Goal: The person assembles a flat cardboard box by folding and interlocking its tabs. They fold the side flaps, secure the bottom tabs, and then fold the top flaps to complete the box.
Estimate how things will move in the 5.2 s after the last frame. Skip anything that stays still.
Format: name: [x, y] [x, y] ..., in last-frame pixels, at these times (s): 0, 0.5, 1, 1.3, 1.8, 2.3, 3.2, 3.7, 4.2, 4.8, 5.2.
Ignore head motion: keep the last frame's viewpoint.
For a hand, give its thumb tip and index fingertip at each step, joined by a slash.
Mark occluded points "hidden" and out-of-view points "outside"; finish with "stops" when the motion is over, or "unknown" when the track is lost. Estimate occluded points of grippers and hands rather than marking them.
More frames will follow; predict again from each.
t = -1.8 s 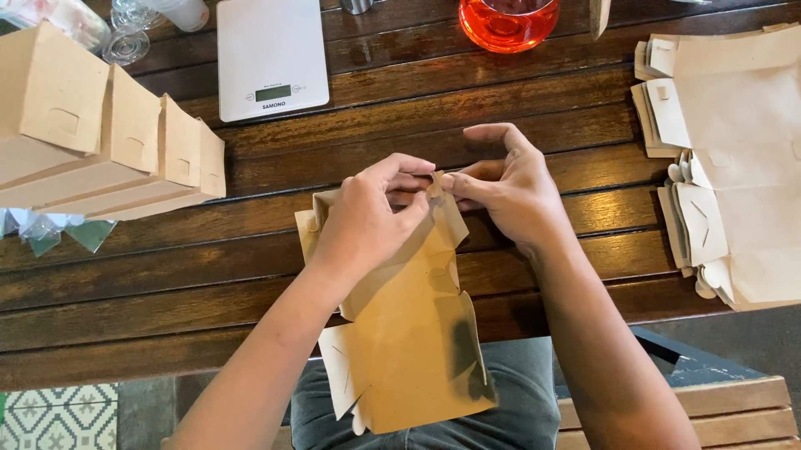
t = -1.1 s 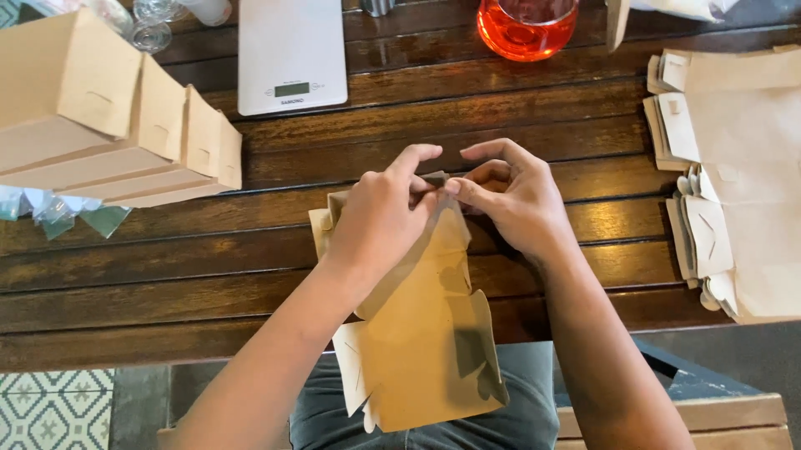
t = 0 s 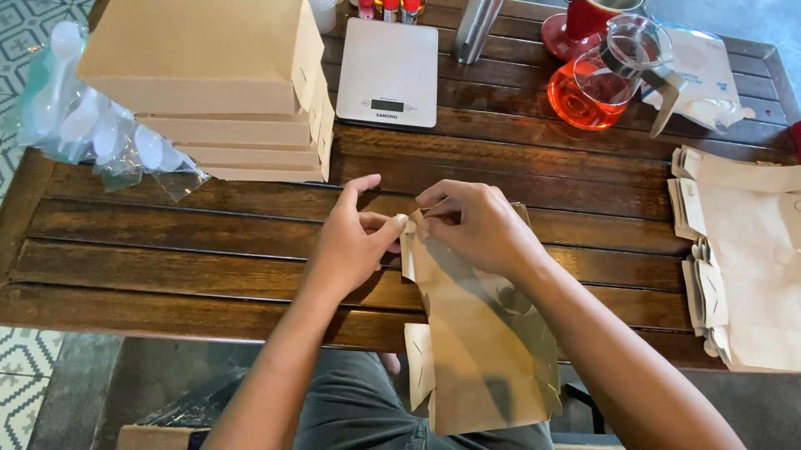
brown cardboard box blank: [478, 319] [476, 316] [478, 317] [477, 315] [476, 315] [476, 314] [476, 317] [479, 314] [468, 297] [467, 297] [479, 299]
left hand: [400, 219]/[376, 182] [400, 223]/[361, 173] [403, 225]/[362, 175] [400, 223]/[358, 174] [401, 224]/[358, 175] [401, 216]/[359, 169] [419, 218]/[421, 209] [419, 227]/[408, 192] [420, 197]/[427, 162] [422, 198]/[431, 146] [441, 218]/[399, 154]
right hand: [430, 226]/[415, 203] [430, 232]/[415, 208] [431, 224]/[415, 207] [428, 225]/[416, 207] [426, 226]/[416, 209] [420, 226]/[414, 206] [423, 234]/[420, 195] [514, 202]/[519, 175] [530, 222]/[536, 185] [531, 220]/[534, 180] [564, 224]/[585, 198]

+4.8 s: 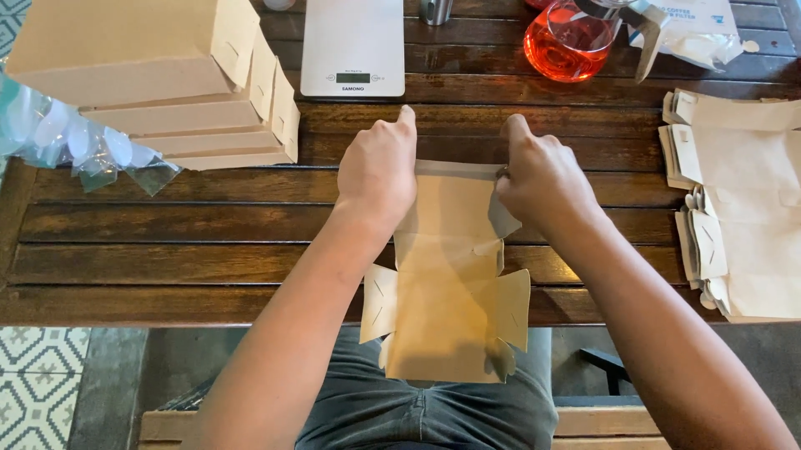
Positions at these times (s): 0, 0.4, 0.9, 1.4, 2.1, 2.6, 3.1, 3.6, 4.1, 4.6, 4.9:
left hand: [395, 171]/[400, 117] [400, 188]/[357, 127] [396, 311]/[389, 268] [419, 300]/[397, 234] [407, 303]/[392, 287] [398, 297]/[379, 276] [531, 384]/[498, 315] [508, 314]/[476, 258] [503, 311]/[465, 254] [504, 322]/[467, 253] [504, 320]/[465, 251]
right hand: [509, 184]/[511, 141] [533, 183]/[558, 154] [515, 315]/[513, 286] [500, 313]/[506, 240] [511, 310]/[515, 284] [517, 313]/[528, 296] [518, 312]/[531, 289] [512, 303]/[514, 294] [520, 293]/[517, 286] [512, 292]/[526, 267] [509, 291]/[525, 262]

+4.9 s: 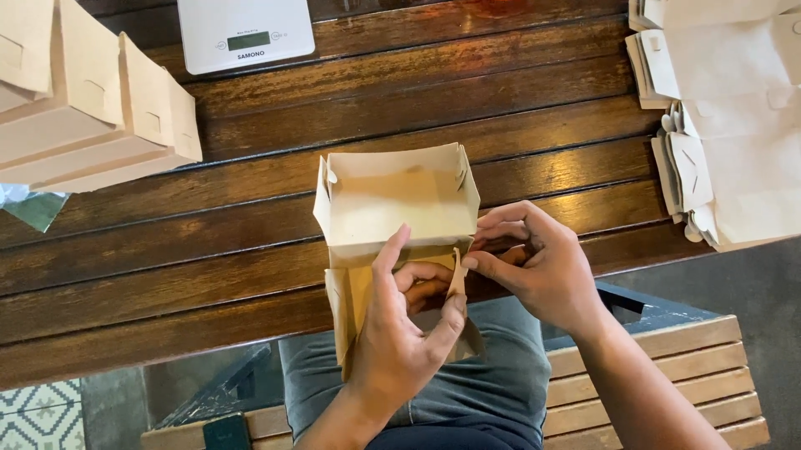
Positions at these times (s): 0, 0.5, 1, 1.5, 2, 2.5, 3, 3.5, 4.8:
brown cardboard box blank: [400, 250] [398, 251] [404, 254] [406, 253] [425, 241] [406, 247] [413, 220] stops
left hand: [458, 303]/[406, 230] [467, 304]/[409, 225] [464, 304]/[399, 218] [455, 293]/[400, 218] [299, 270]/[293, 226] [310, 242]/[268, 181] [327, 236]/[258, 162] [360, 255]/[282, 166] [364, 252]/[281, 173]
right hand: [467, 263]/[481, 227] [471, 265]/[480, 230] [475, 271]/[484, 229] [462, 285]/[493, 231] [503, 242]/[514, 176] [381, 353]/[403, 300] [385, 309]/[388, 280] [391, 274]/[397, 242] [394, 276]/[396, 249]

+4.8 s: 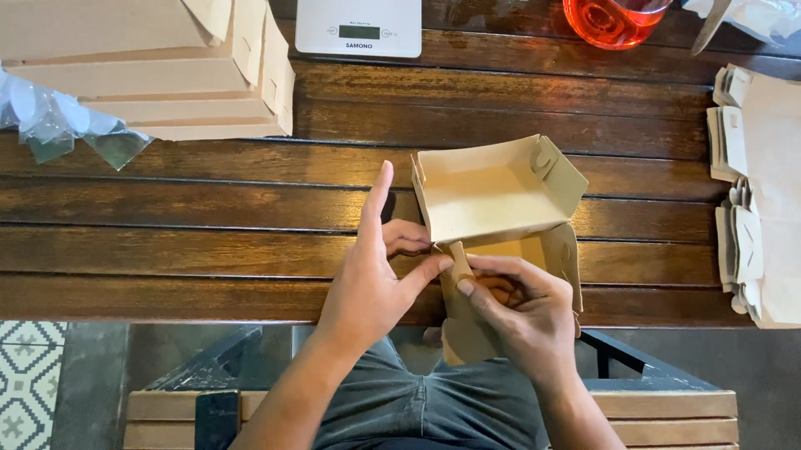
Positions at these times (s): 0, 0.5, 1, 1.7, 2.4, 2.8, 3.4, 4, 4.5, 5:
brown cardboard box blank: [501, 238] [503, 237] [505, 233] [507, 234] [500, 214] [502, 214] [499, 206] [500, 202] [495, 195] [500, 193]
left hand: [449, 261]/[382, 167] [433, 259]/[387, 163] [422, 253]/[369, 182] [447, 256]/[413, 134] [455, 217]/[394, 105] [448, 341]/[438, 231] [437, 297]/[446, 245] [436, 291]/[446, 245] [534, 279]/[562, 260] [535, 250]/[600, 233]
right hand: [463, 289]/[468, 264] [453, 291]/[452, 266] [483, 286]/[467, 264] [570, 259]/[610, 174] [540, 238]/[618, 153] [552, 338]/[594, 240] [577, 279]/[580, 272] [553, 292]/[558, 262] [552, 290]/[558, 260] [557, 292]/[570, 254]

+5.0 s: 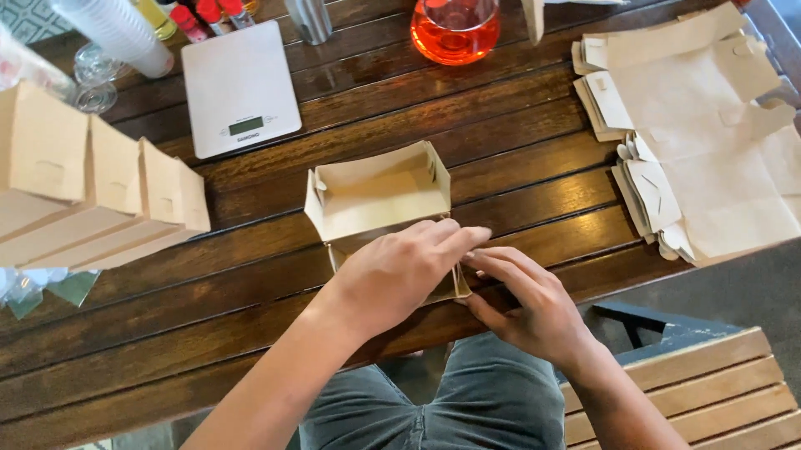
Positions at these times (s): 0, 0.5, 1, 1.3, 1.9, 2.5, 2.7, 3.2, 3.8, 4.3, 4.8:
left hand: [434, 265]/[482, 232] [438, 261]/[443, 269] [442, 261]/[441, 270] [447, 257]/[446, 267] [445, 260]/[449, 276] [447, 261]/[453, 276] [446, 260]/[454, 275] [449, 263]/[462, 275] [450, 281]/[446, 272] [392, 296]/[376, 266] [315, 309]/[330, 288]
right hand: [470, 296]/[466, 259] [470, 297]/[465, 275] [472, 300]/[466, 290] [474, 294]/[464, 288] [477, 292]/[464, 281] [479, 292]/[468, 287] [474, 291]/[470, 281] [478, 293]/[470, 288] [476, 293]/[478, 289] [488, 280]/[455, 254] [494, 273]/[469, 260]

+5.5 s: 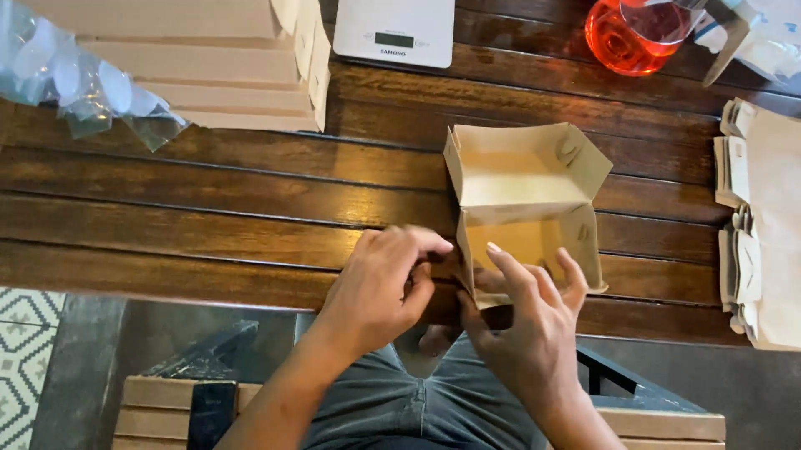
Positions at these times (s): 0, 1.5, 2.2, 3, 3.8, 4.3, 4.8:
brown cardboard box blank: [526, 210] [517, 227] [513, 225] [516, 225] [517, 228] [517, 224] [494, 221]
left hand: [423, 274]/[446, 250] [568, 249]/[613, 177] [581, 260]/[607, 165] [575, 262]/[599, 158] [575, 269]/[593, 157] [579, 273]/[603, 165] [504, 301]/[602, 254]
right hand: [470, 293]/[495, 252] [593, 305]/[576, 294] [561, 301]/[597, 296] [565, 299]/[597, 287] [578, 309]/[639, 267] [564, 300]/[633, 259] [538, 295]/[559, 279]

